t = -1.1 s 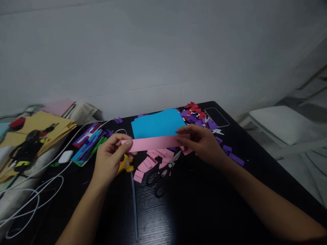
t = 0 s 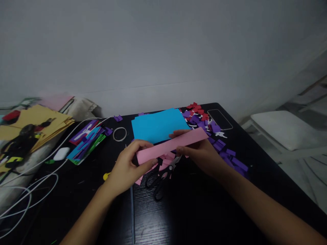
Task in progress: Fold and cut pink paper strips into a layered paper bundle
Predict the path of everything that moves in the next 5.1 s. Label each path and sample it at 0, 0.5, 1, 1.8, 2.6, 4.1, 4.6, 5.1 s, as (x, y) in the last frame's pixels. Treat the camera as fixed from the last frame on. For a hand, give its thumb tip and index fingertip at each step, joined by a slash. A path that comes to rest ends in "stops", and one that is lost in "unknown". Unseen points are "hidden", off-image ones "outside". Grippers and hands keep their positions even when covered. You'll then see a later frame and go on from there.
pink paper strip: (172, 145) (174, 148) (172, 151) (171, 150) (166, 148) (164, 168) (162, 167) (157, 186)
left hand: (155, 158)/(152, 149) (162, 163)/(162, 148) (164, 166)/(166, 153) (164, 163)/(161, 151) (165, 160)/(156, 155) (166, 165)/(164, 154) (165, 162)/(160, 158) (164, 159)/(161, 161)
right hand: (174, 149)/(174, 134) (171, 156)/(171, 135) (167, 160)/(167, 139) (166, 161)/(168, 143) (170, 152)/(169, 149) (166, 160)/(165, 154) (165, 165)/(163, 155) (161, 166)/(165, 167)

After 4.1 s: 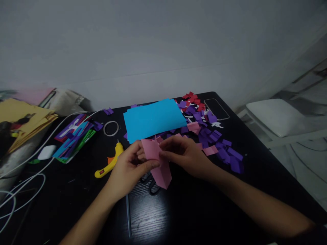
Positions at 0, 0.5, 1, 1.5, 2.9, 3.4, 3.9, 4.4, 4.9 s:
pink paper strip: (157, 163) (155, 163) (149, 183) (155, 159) (161, 188) (167, 194) (155, 187) (149, 186) (147, 180)
left hand: (159, 161)/(157, 148) (158, 158)/(153, 153) (157, 154)/(154, 157) (154, 149)/(150, 140) (161, 163)/(151, 175) (158, 155)/(158, 168) (161, 156)/(154, 154) (161, 158)/(153, 150) (161, 156)/(160, 152)
right hand: (159, 155)/(159, 148) (158, 160)/(156, 149) (154, 162)/(159, 162) (160, 149)/(163, 151) (159, 151)/(160, 151) (158, 152)/(160, 152) (157, 153)/(161, 152) (159, 155)/(160, 154) (162, 150)/(162, 149)

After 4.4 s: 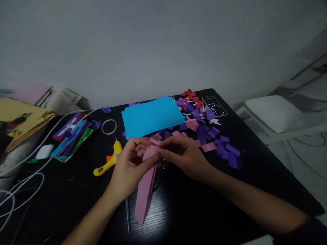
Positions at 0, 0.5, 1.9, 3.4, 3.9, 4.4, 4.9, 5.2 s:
pink paper strip: (147, 182) (144, 176) (145, 173) (139, 187) (138, 187) (138, 187) stops
left hand: (159, 155)/(150, 147) (159, 153)/(158, 149) (157, 154)/(157, 157) (154, 156)/(154, 160) (155, 157)/(154, 162) (155, 159)/(154, 160) stops
right hand: (156, 152)/(157, 151) (159, 147)/(159, 146) (157, 153)/(157, 150) (158, 157)/(157, 152) (157, 159)/(156, 155) stops

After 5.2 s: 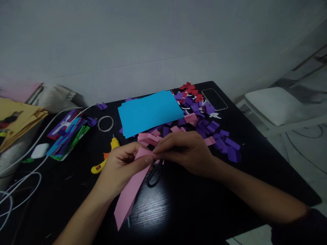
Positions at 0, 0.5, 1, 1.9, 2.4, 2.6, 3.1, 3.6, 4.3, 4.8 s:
pink paper strip: (132, 187) (133, 188) (133, 188) (137, 186) (139, 183) (140, 182) (142, 181) (141, 184) (137, 196) (138, 194)
left hand: (153, 157)/(153, 156) (152, 157)/(152, 155) (151, 155)/(151, 154) (153, 156)/(154, 154) (153, 157)/(153, 155) (153, 155)/(153, 154) (147, 152)/(150, 155) (147, 151)/(149, 155) (150, 153)/(149, 158) (153, 156)/(152, 157)

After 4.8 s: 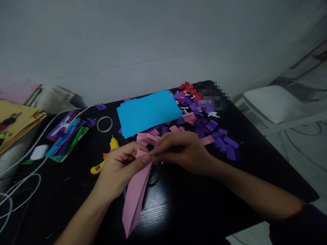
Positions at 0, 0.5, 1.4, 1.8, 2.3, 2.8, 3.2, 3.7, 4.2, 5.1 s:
pink paper strip: (136, 193) (135, 194) (137, 194) (140, 198) (145, 205) (152, 186) (155, 180) (158, 188) (159, 196) (174, 199)
left hand: (151, 155)/(151, 156) (152, 156)/(152, 157) (152, 157)/(153, 156) (152, 155)/(153, 157) (155, 154)/(156, 150) (153, 155)/(153, 145) (151, 152)/(150, 143) (152, 152)/(152, 154) (150, 151)/(151, 156) (147, 151)/(150, 150)
right hand: (154, 161)/(152, 157) (153, 162)/(152, 158) (153, 162)/(152, 160) (154, 162)/(147, 152) (154, 159)/(154, 156) (156, 146)/(155, 144) (153, 147)/(154, 147) (152, 149)/(153, 152) (152, 149)/(152, 153) (152, 151)/(155, 159)

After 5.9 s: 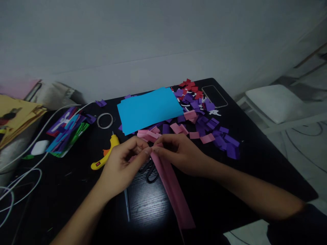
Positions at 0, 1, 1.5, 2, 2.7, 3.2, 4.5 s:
pink paper strip: (173, 188) (175, 175) (158, 158) (141, 138) (146, 158) (143, 166) (133, 179)
left hand: (151, 148)/(150, 153) (142, 141)/(141, 148) (124, 134)/(124, 138) (100, 125)/(103, 128) (153, 160)/(154, 167) (156, 152)/(155, 168) (154, 149)/(155, 159)
right hand: (151, 149)/(154, 156) (152, 154)/(149, 156) (153, 155)/(152, 158) (154, 148)/(155, 148) (156, 146)/(158, 132) (155, 142)/(160, 137) (151, 147)/(158, 147)

